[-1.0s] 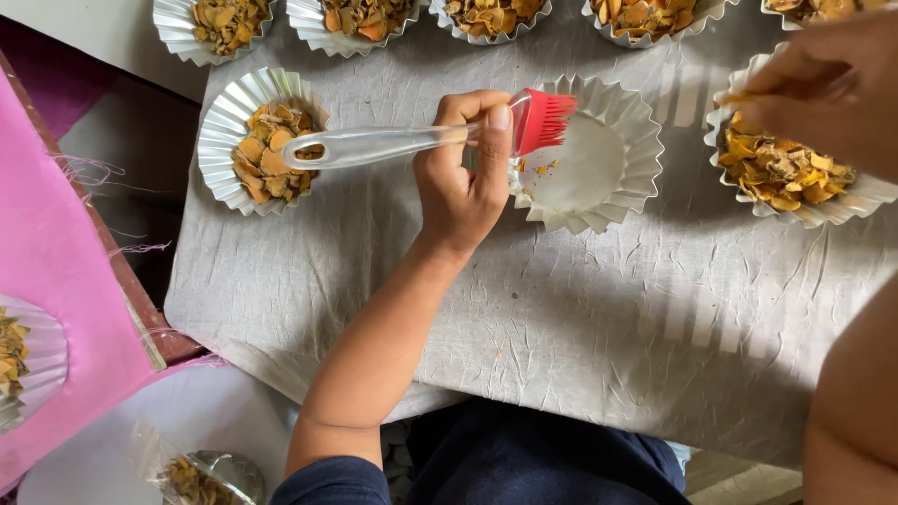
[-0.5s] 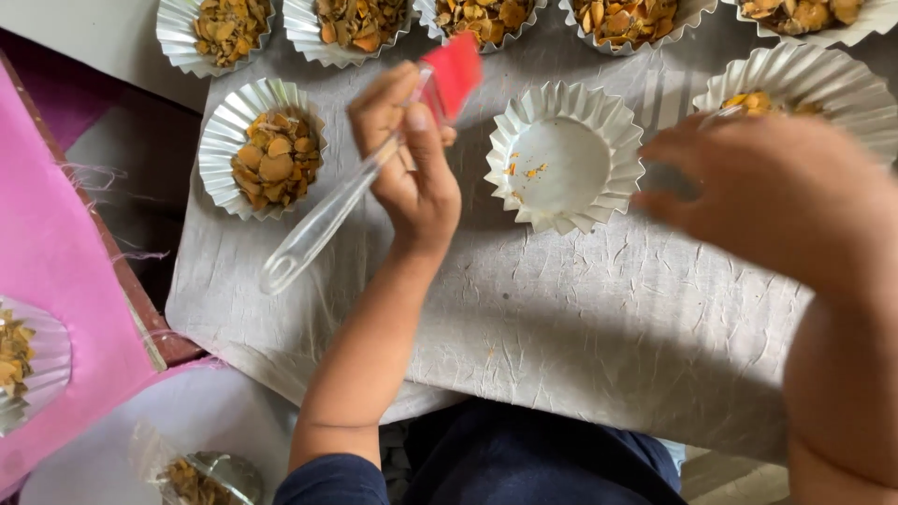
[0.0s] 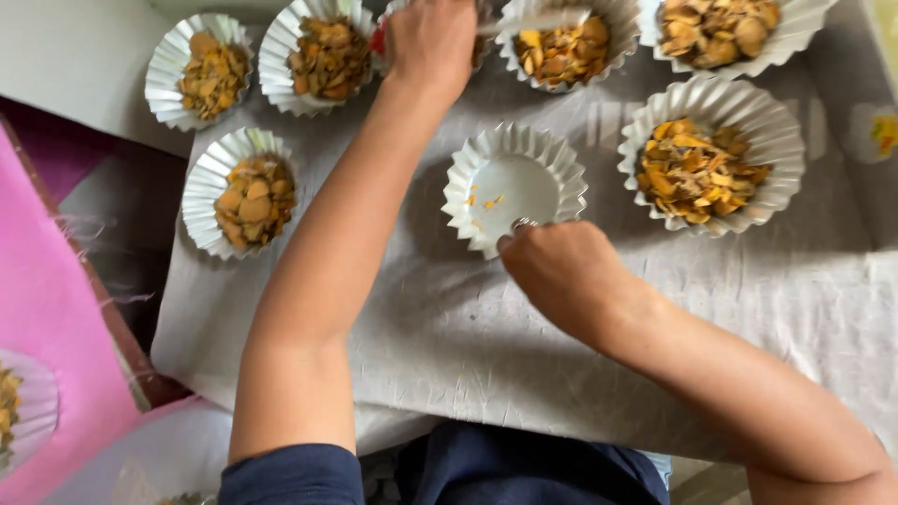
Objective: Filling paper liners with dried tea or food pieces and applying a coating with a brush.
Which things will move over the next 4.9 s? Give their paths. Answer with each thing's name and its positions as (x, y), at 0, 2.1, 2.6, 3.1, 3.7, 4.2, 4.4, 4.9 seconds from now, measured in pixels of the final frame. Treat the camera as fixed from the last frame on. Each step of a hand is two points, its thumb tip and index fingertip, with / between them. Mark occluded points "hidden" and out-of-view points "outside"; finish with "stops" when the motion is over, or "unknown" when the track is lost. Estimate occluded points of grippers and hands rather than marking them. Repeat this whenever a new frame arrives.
red silicone brush with clear handle: (480, 28) (462, 47) stops
fluted metal cup: (711, 154) (493, 171) (467, 200) stops
clear plastic zip bag: hidden hidden (672, 233) (606, 206) (615, 188) (560, 86) (561, 79) (539, 120)
bunch of dried orange-brown slices: (699, 171) (496, 182) (472, 207) stops
left hand: (444, 40)/(457, 12) (484, 239)/(486, 215) (554, 285)/(557, 162) (596, 254)/(620, 222) (575, 189)/(595, 158) (516, 69)/(514, 81) (509, 63)/(530, 53) (528, 178)/(521, 145)

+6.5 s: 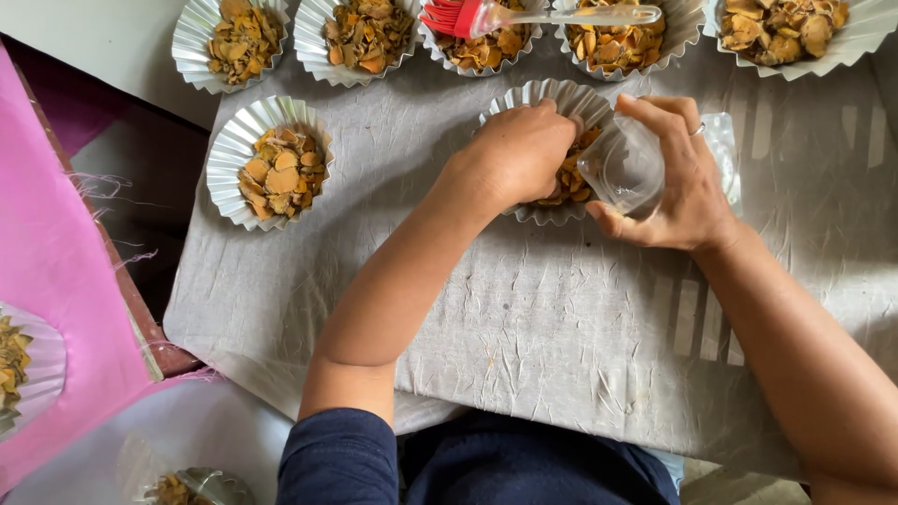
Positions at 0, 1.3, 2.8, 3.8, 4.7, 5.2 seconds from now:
clear plastic zip bag: (645, 166) (639, 153) (656, 138) (663, 141) (654, 142) (668, 134)
bunch of dried orange-brown slices: (570, 171) (588, 146) (577, 159) (597, 170) (614, 126) (662, 135)
left hand: (541, 179)/(557, 158) (596, 156)/(615, 106) (534, 190)/(550, 148) (548, 169)/(570, 175) (630, 135)/(611, 107) (632, 103)/(661, 96)
right hand: (597, 214)/(626, 104) (558, 204)/(625, 74) (601, 191)/(669, 68) (605, 194)/(671, 76) (586, 198)/(665, 68) (607, 184)/(697, 53)

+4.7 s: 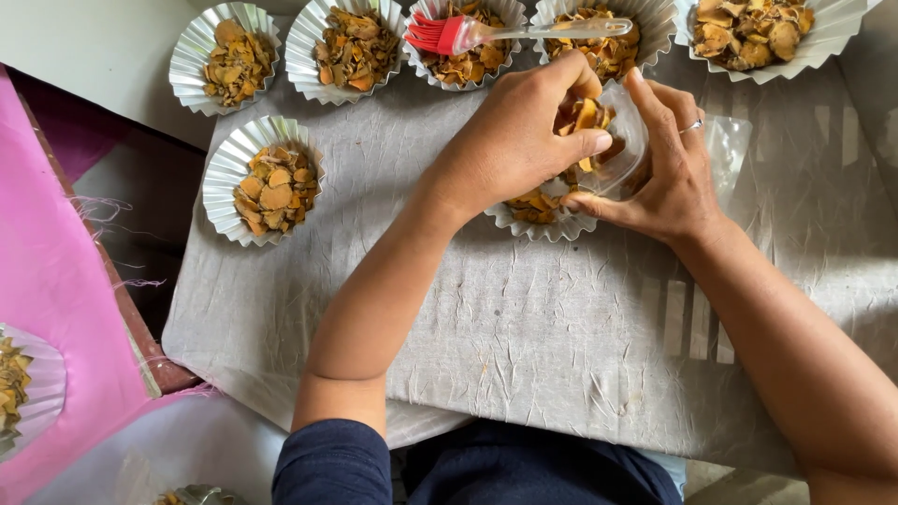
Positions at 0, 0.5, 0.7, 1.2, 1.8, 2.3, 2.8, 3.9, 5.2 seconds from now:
clear plastic zip bag: (631, 147) (643, 139) (644, 133) (653, 142) (670, 121) (649, 134) (635, 143) (637, 150) (622, 145)
bunch of dried orange-brown slices: (581, 133) (615, 141) (641, 138) (653, 153) (677, 132) (658, 145) (642, 152) (635, 141) (620, 149)
left hand: (605, 141)/(586, 115) (602, 111)/(628, 103) (626, 172)/(618, 145) (645, 240)/(646, 187) (566, 177)/(577, 153) (577, 202)/(568, 166) (530, 181)/(557, 184) (623, 116)/(639, 111) (514, 191)/(528, 201)
right hand: (570, 203)/(636, 77) (589, 189)/(665, 62) (608, 183)/(672, 63) (589, 206)/(667, 76) (629, 162)/(697, 47) (605, 178)/(670, 64) (585, 197)/(648, 77) (584, 186)/(658, 65) (578, 198)/(643, 76)

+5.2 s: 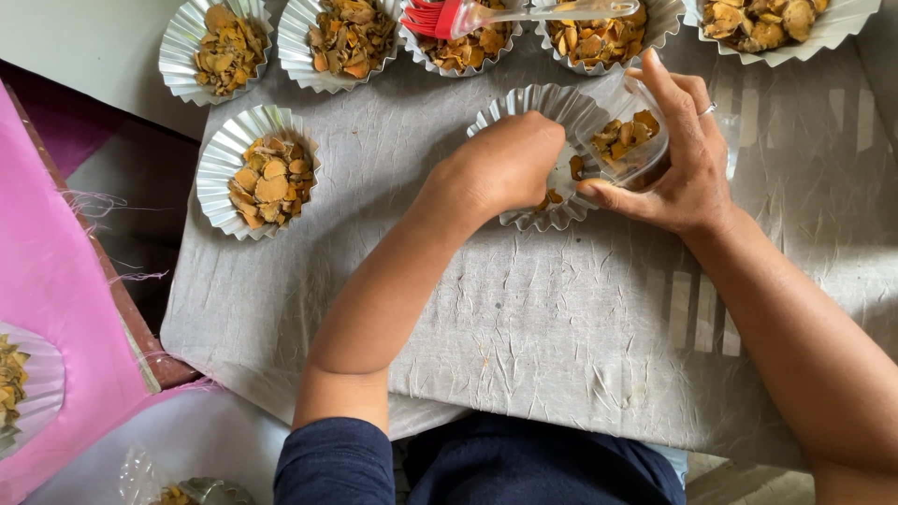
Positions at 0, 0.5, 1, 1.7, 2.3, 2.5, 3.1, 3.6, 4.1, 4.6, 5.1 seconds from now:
clear plastic zip bag: (627, 133) (632, 137) (647, 129) (662, 113) (654, 117) (650, 119) (642, 129) (638, 128) (637, 131) stops
bunch of dried orange-brown slices: (626, 137) (627, 128) (641, 129) (661, 113) (653, 119) (648, 120) (638, 129) (635, 131) (634, 133) (633, 133) (628, 138)
left hand: (515, 181)/(530, 191) (633, 118)/(612, 96) (618, 115)/(645, 120) (540, 199)/(529, 186) (526, 201)/(533, 185) (519, 202)/(532, 199) (536, 127)/(544, 145) (596, 101)/(580, 99) (540, 203)/(526, 181) (508, 156)/(522, 174) (601, 109)/(574, 110)
right hand: (582, 188)/(651, 59) (583, 187)/(661, 56) (598, 170)/(680, 47) (614, 157)/(709, 30) (604, 166)/(683, 42) (602, 164)/(679, 43) (585, 180)/(662, 54) (588, 187)/(666, 54) (586, 185)/(657, 59) (587, 185)/(658, 59) (584, 193)/(651, 66)

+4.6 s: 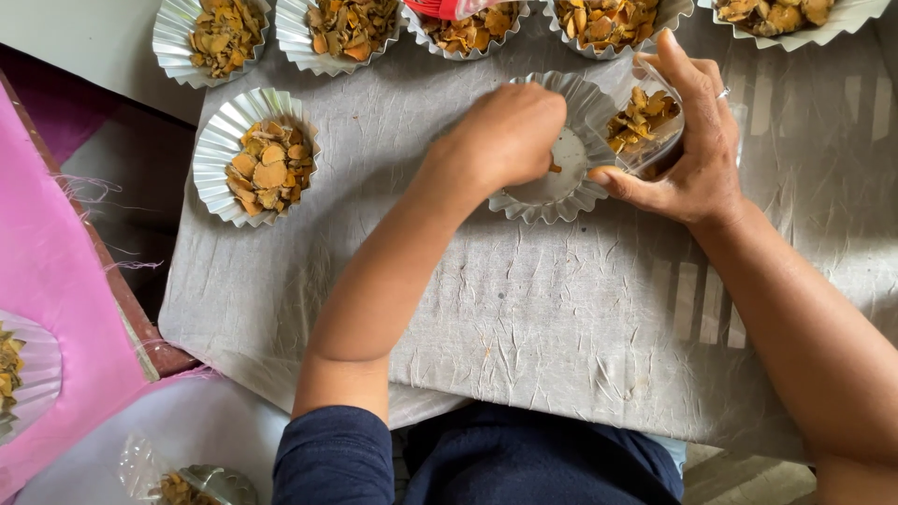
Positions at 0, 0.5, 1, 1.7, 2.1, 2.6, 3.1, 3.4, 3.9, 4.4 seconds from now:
clear plastic zip bag: (645, 118) (640, 122) (640, 123) (648, 117) (648, 118) (647, 125) (673, 104) (655, 91) (623, 50) (613, 42)
bunch of dried orange-brown slices: (641, 121) (636, 125) (636, 125) (645, 120) (646, 119) (647, 126) (674, 107) (651, 128) (611, 41) (605, 27)
left hand: (512, 144)/(526, 163) (610, 95)/(582, 96) (542, 169)/(550, 170) (578, 162)/(578, 165) (533, 158)/(548, 164) (637, 100)/(611, 118) (664, 168)/(632, 146) (642, 119)/(642, 111) (558, 32)/outside (578, 28)/outside
right hand: (593, 174)/(670, 42) (590, 183)/(662, 50) (589, 181)/(662, 46) (597, 175)/(672, 42) (596, 173)/(672, 42) (594, 175)/(671, 44) (632, 106)/(719, 21) (612, 177)/outside (701, 52)/(702, 57) (686, 61)/(682, 63)

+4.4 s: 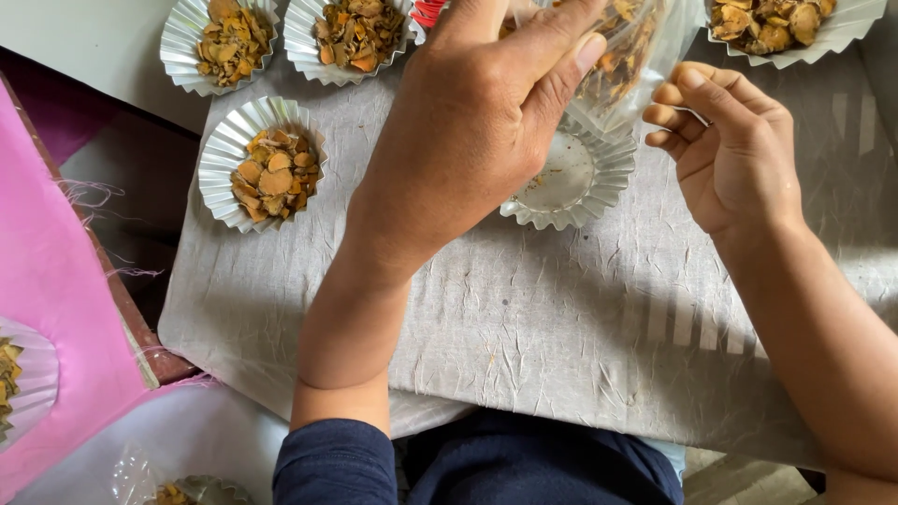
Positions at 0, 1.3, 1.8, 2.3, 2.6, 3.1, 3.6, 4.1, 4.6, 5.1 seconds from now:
clear plastic zip bag: (624, 59) (702, 130) (723, 137) (708, 125) (693, 140) (659, 178) (641, 170) (626, 169) (642, 171) (650, 179)
bunch of dried orange-brown slices: (617, 45) (698, 145) (722, 153) (680, 173) (668, 188) (633, 221) (621, 217) (599, 215) (621, 219) (625, 223)
left hand: (592, 45)/outside (682, 140)/(662, 146) (693, 208)/(698, 183) (669, 127)/(696, 35) (686, 120)/(697, 59) (694, 161)/(669, 170) (664, 121)/(636, 140) (656, 116)/(624, 136) (649, 124)/(616, 140) (660, 129)/(634, 156)
right hand: (685, 78)/(681, 80) (600, 239)/outside (627, 188)/(779, 25) (824, 60)/(774, 68) (831, 78)/(786, 75) (699, 153)/(700, 143) (674, 114)/(668, 129) (691, 116)/(642, 102) (685, 117)/(678, 132) (717, 130)/(671, 122)

